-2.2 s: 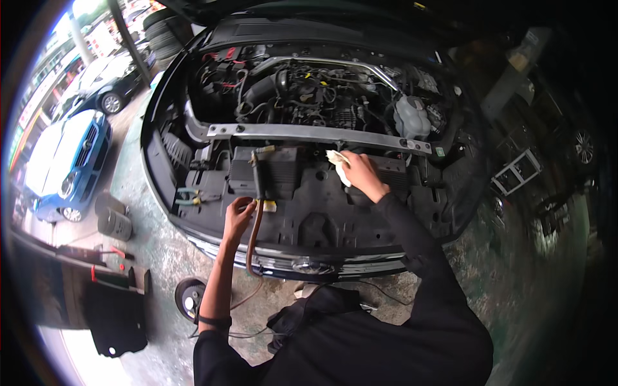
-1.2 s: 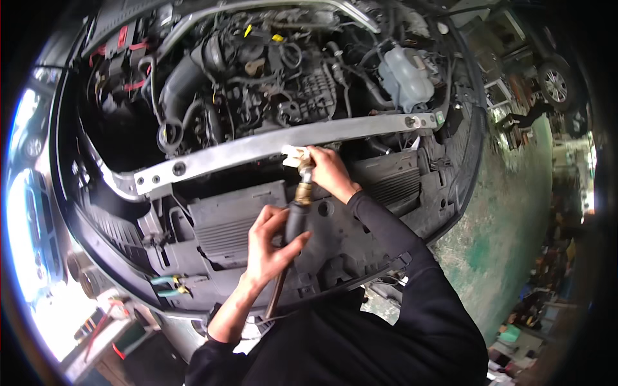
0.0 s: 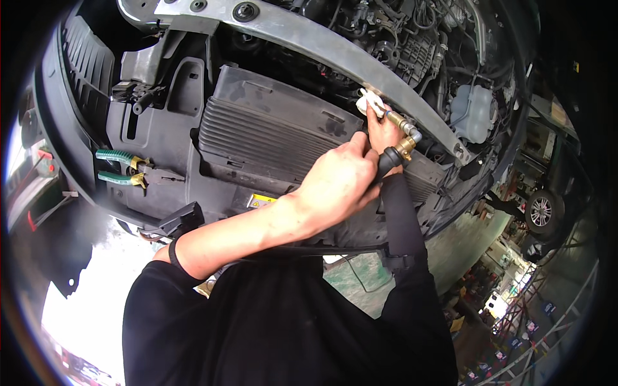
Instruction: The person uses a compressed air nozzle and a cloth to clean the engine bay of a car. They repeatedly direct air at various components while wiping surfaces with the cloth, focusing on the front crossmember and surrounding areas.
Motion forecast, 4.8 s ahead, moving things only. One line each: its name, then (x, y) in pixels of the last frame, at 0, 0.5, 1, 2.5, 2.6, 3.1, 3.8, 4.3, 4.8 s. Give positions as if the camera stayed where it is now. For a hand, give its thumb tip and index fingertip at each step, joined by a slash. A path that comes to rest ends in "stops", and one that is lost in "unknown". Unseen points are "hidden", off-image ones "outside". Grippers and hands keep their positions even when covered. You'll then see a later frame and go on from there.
black-handled brass nozzle with orange hose: (389, 159) (381, 142) (342, 98) (400, 150) (399, 140) (385, 127) (328, 82) (323, 81) (311, 77)
white cloth: (370, 102) (365, 100) (373, 107) (368, 99) (366, 96) (361, 97) (361, 97) (350, 83) (350, 80)
left hand: (372, 186)/(371, 164) (364, 166)/(362, 143) (348, 120)/(335, 110) (394, 167)/(376, 157) (393, 157)/(374, 144) (382, 143)/(369, 123) (339, 100)/(325, 101) (337, 94)/(326, 98) (324, 86)/(316, 91)
right hand: (369, 107)/(375, 102) (367, 101)/(370, 100) (374, 112)/(378, 111) (364, 97)/(368, 95) (368, 101)/(365, 101) (372, 97)/(365, 100) (363, 108)/(362, 108) (348, 93)/(352, 90) (355, 82)/(355, 77)

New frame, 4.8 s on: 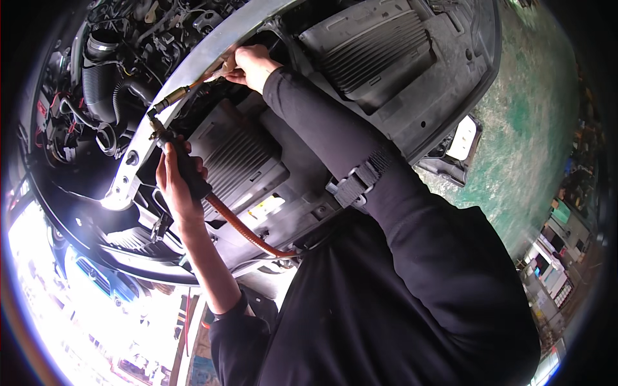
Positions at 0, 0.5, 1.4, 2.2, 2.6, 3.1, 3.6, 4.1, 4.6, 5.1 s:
white cloth: (225, 66) (220, 74) (223, 73) (222, 73) (302, 52) (346, 42) stops
left hand: (167, 146)/(182, 139) (165, 150)/(181, 143) (164, 158)/(180, 148) (169, 155)/(184, 150) (170, 148)/(186, 146) (171, 144)/(185, 150) (172, 141)/(188, 144) (181, 136)/(190, 143) (190, 135)/(189, 140) (191, 136)/(190, 141)
right hand: (229, 60)/(224, 59) (227, 59)/(225, 58) (229, 59)/(227, 57) (226, 63)/(222, 62) (307, 54)/(309, 49) (350, 48)/(358, 37) stops

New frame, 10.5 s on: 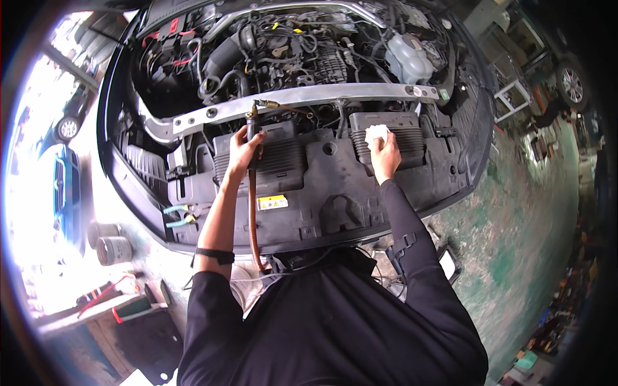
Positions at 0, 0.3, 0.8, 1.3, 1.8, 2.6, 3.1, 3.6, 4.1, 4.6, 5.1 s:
black-handled brass nozzle with orange hose: (253, 124) (288, 115) (275, 117) (269, 124) stops
left hand: (266, 133)/(260, 137) (298, 125)/(291, 130) (286, 124)/(282, 131) (281, 132)/(280, 136) stops

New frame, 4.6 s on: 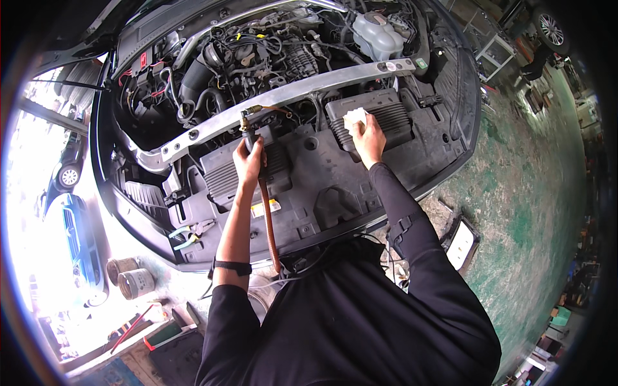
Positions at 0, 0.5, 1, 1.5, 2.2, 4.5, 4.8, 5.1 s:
black-handled brass nozzle with orange hose: (247, 134) (247, 135) (248, 136) (248, 137) (251, 142) (222, 148) stops
white cloth: (354, 119) (354, 119) (355, 120) (296, 117) (284, 120) (252, 126) stops
left hand: (262, 139)/(262, 144) (261, 139)/(261, 144) (262, 139)/(262, 144) (262, 139)/(262, 144) (263, 144)/(263, 145) (230, 150)/(236, 160) stops
right hand: (357, 123)/(364, 115) (357, 122)/(364, 116) (357, 123)/(364, 116) (299, 113)/(298, 112) (285, 109)/(279, 109) (266, 119)/(263, 119) stops

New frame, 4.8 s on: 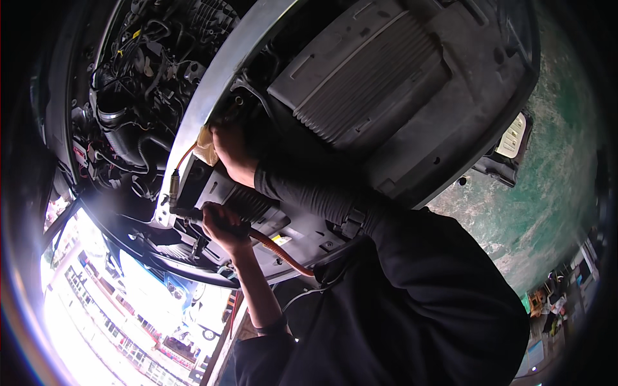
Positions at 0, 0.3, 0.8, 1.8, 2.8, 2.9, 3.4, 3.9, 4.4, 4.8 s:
white cloth: (206, 147) (205, 147) (206, 146) (204, 145) (195, 149) (195, 149) (198, 146) (206, 138) (219, 124) (223, 118)
right hand: (211, 127)/(208, 126) (212, 127)/(208, 126) (213, 128)/(212, 132) (213, 126)/(209, 131) (200, 130)/(204, 144) (200, 129)/(204, 144) (206, 124)/(205, 139) (217, 115)/(209, 120) (228, 100)/(219, 101) (226, 95)/(217, 99)

